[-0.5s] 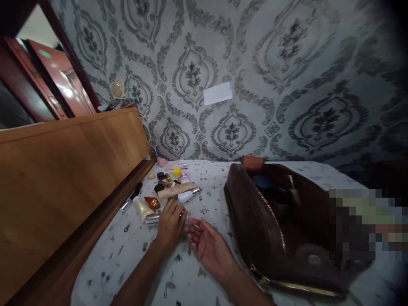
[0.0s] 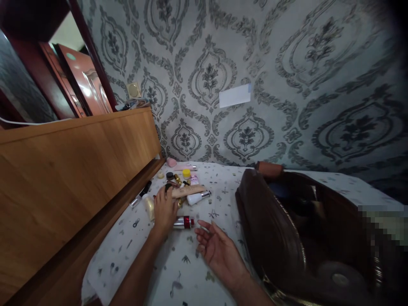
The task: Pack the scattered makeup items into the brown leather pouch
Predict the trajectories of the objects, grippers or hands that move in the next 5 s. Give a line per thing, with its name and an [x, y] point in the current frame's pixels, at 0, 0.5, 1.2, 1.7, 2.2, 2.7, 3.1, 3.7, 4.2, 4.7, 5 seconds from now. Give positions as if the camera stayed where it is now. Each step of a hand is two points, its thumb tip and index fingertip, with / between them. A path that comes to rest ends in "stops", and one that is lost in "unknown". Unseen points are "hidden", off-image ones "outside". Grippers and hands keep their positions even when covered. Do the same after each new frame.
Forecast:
beige cosmetic tube: [187, 190] [188, 190] [203, 210] [209, 216] [203, 216] [198, 210] stops
left hand: [176, 200]/[174, 189] [181, 200]/[177, 193] [201, 221]/[196, 213] [208, 232]/[199, 223] [197, 218]/[197, 221] [168, 183]/[171, 182] [161, 177]/[164, 177] [170, 189]/[169, 186] [161, 179]/[165, 187] [164, 185]/[165, 182] [164, 188]/[166, 183]
right hand: [207, 221]/[201, 223] [207, 222]/[201, 223] [215, 222]/[213, 212] [215, 226]/[214, 218] [214, 226]/[212, 225] [214, 225]/[211, 227] [214, 225]/[210, 227] [213, 224]/[209, 228] [213, 223]/[209, 228] [213, 224]/[209, 228] [208, 226]/[207, 230]

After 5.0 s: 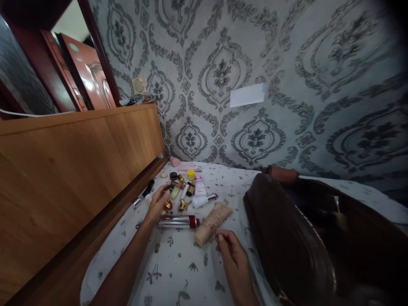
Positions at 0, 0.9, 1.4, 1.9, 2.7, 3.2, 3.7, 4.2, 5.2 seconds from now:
pale green jar with dark lid: [173, 192] [181, 203] [185, 207] [184, 209] [185, 209] [185, 207] [196, 211] [351, 218] hidden
left hand: [170, 190]/[171, 184] [179, 202]/[185, 194] [182, 207]/[190, 196] [182, 207]/[189, 198] [180, 212]/[186, 198] [177, 203]/[184, 195] [184, 208]/[189, 197] [257, 206]/[254, 183] [346, 264]/[339, 260]
right hand: [219, 234]/[217, 237] [190, 211]/[190, 205] [191, 211]/[191, 207] [185, 217]/[193, 206] [188, 220]/[198, 203] [205, 227]/[202, 219] [212, 247]/[203, 242] [214, 250]/[208, 244] [211, 250]/[209, 250]

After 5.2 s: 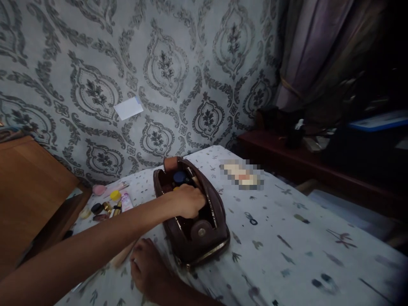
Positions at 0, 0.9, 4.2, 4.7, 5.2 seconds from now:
left hand: [194, 210]/[195, 208] [187, 215]/[189, 220] unknown

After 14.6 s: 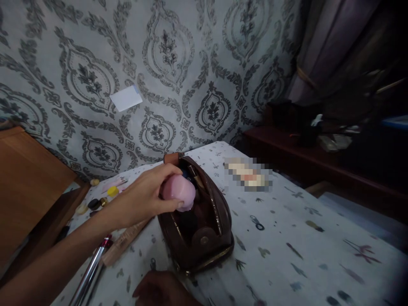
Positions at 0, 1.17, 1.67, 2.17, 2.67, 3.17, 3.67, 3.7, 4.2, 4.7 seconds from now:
round pink container: [178, 193] hidden [201, 208] [204, 212] [199, 209] stops
left hand: [182, 201]/[183, 179] [198, 210]/[197, 204] [191, 202]/[192, 203] [189, 215]/[191, 220] [168, 192]/[181, 196] [116, 248]/[124, 246] [113, 257]/[115, 238] [112, 257]/[115, 240] [84, 232]/[92, 222] unknown
right hand: outside/[134, 299] outside outside outside outside [132, 302]/[137, 302] [122, 297]/[133, 298] [120, 292]/[131, 293] [111, 266]/[108, 270] [116, 262]/[112, 269]

